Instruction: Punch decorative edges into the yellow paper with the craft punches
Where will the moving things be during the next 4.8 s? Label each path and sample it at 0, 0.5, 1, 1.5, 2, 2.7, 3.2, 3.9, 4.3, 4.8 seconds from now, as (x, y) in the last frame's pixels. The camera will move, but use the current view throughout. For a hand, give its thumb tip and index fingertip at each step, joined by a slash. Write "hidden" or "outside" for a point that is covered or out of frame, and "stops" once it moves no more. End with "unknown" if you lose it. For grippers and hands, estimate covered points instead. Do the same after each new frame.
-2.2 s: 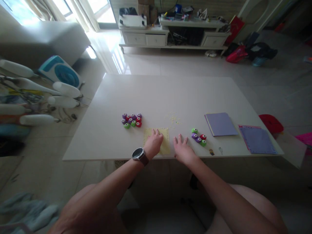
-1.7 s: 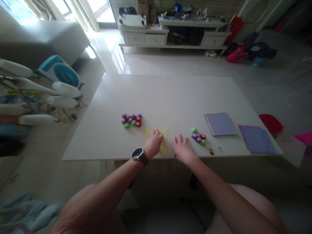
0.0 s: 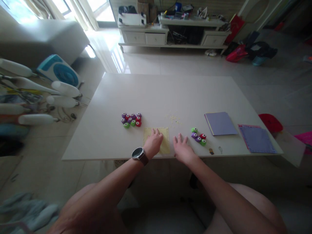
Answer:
purple craft punch: hidden hidden hidden hidden (181, 146) (188, 133) (189, 129) stops
green craft punch: (126, 125) (126, 125) (126, 125) (126, 125) (126, 125) (126, 125) (127, 125) (128, 125) (162, 132) (169, 135)
left hand: (155, 145)/(161, 136) (156, 144)/(161, 136) (155, 144)/(161, 136) (155, 145)/(161, 136) (156, 146)/(161, 137) (157, 146)/(161, 138) (142, 124)/(143, 122) (129, 129)/(130, 127) (163, 134)/(163, 131) (169, 136)/(173, 127)
right hand: (176, 155)/(174, 137) (176, 154)/(174, 137) (176, 154)/(174, 137) (179, 153)/(174, 137) (184, 144)/(180, 144) (182, 142)/(183, 138) (179, 140)/(180, 136) (178, 139)/(179, 136) (168, 130)/(168, 131) (166, 132)/(170, 131)

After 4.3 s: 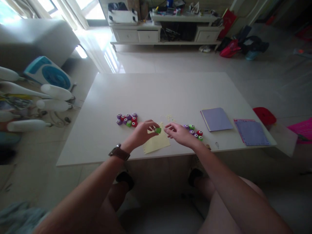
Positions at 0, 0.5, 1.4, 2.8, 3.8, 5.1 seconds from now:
yellow paper sheet: (156, 141) (156, 141) hidden (151, 135) (151, 135) (154, 135)
green craft punch: (158, 131) (165, 134) (172, 135) (169, 138) (167, 139) (166, 142)
left hand: (159, 133)/(159, 129) (165, 135)/(169, 125) unknown
right hand: (164, 129)/(164, 129) (162, 131)/(167, 129) (167, 132)/(170, 133) (166, 135)/(169, 137) (165, 136)/(167, 137) (166, 141)/(167, 140)

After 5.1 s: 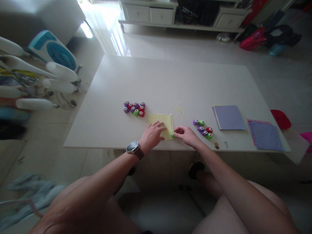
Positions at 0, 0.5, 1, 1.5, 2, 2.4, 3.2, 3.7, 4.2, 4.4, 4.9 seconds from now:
green craft punch: (173, 135) (173, 135) (173, 136) (173, 136) (173, 135) (173, 135) (180, 134) (184, 135) stops
left hand: (164, 138)/(167, 129) (164, 138)/(168, 128) (176, 133)/(172, 133) (176, 135)/(172, 132) (176, 135)/(170, 131) (163, 139)/(160, 134) stops
right hand: (173, 134)/(174, 133) (172, 135)/(173, 134) (171, 134)/(175, 133) (171, 135)/(176, 132) (171, 135)/(174, 132) (172, 135)/(175, 132) (181, 136)/(177, 133) (186, 136)/(183, 134) (180, 140)/(177, 137) (181, 140)/(177, 136) (181, 136)/(178, 122)

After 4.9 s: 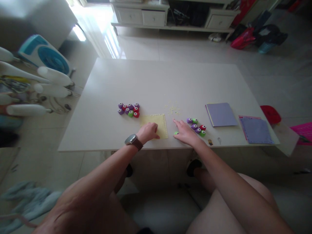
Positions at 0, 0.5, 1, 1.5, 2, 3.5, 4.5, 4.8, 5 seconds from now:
green craft punch: (176, 134) (179, 131) (184, 129) (189, 127) (195, 125) stops
purple craft punch: (120, 111) (120, 111) (120, 111) (120, 111) (119, 111) (138, 115) (174, 126) (173, 130) (173, 130)
left hand: (159, 138)/(155, 134) (159, 137)/(155, 134) (159, 137)/(155, 134) (135, 113)/(134, 112) (117, 114)/(122, 109) (138, 119)/(141, 111) (156, 139)/(161, 133) stops
right hand: (176, 134)/(173, 121) (181, 132)/(176, 133) (189, 127)/(189, 127) (178, 127)/(178, 128) (165, 129)/(165, 133) (162, 128)/(161, 128) (172, 129)/(172, 127) (172, 132)/(171, 131) (171, 132)/(171, 132)

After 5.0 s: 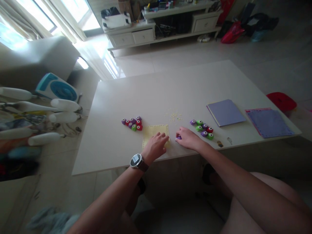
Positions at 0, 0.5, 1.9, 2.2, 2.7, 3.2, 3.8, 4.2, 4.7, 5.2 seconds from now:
purple craft punch: (178, 136) (176, 138) (174, 140) stops
right hand: (177, 139)/(177, 139) (175, 139)/(175, 141) (174, 141)/(172, 142) (175, 142)/(171, 143) stops

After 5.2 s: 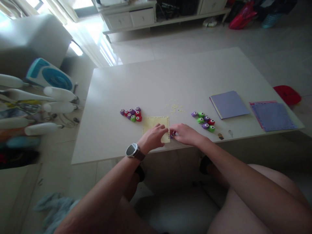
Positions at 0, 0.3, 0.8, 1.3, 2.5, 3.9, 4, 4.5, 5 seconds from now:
purple craft punch: (173, 134) (173, 135) (173, 136) (172, 137) (170, 139) (173, 138) (175, 138) (177, 137) (186, 132)
left hand: (164, 142)/(169, 135) (163, 141)/(168, 135) (163, 141)/(169, 136) (164, 141)/(168, 135) (169, 141)/(165, 137) (158, 141)/(157, 136) stops
right hand: (174, 136)/(171, 137) (174, 137)/(171, 138) (175, 138)/(172, 140) (174, 139)/(171, 141) (169, 140)/(175, 139) (173, 140)/(178, 136) (174, 139)/(179, 136) (178, 141)/(176, 136) (188, 131)/(185, 131)

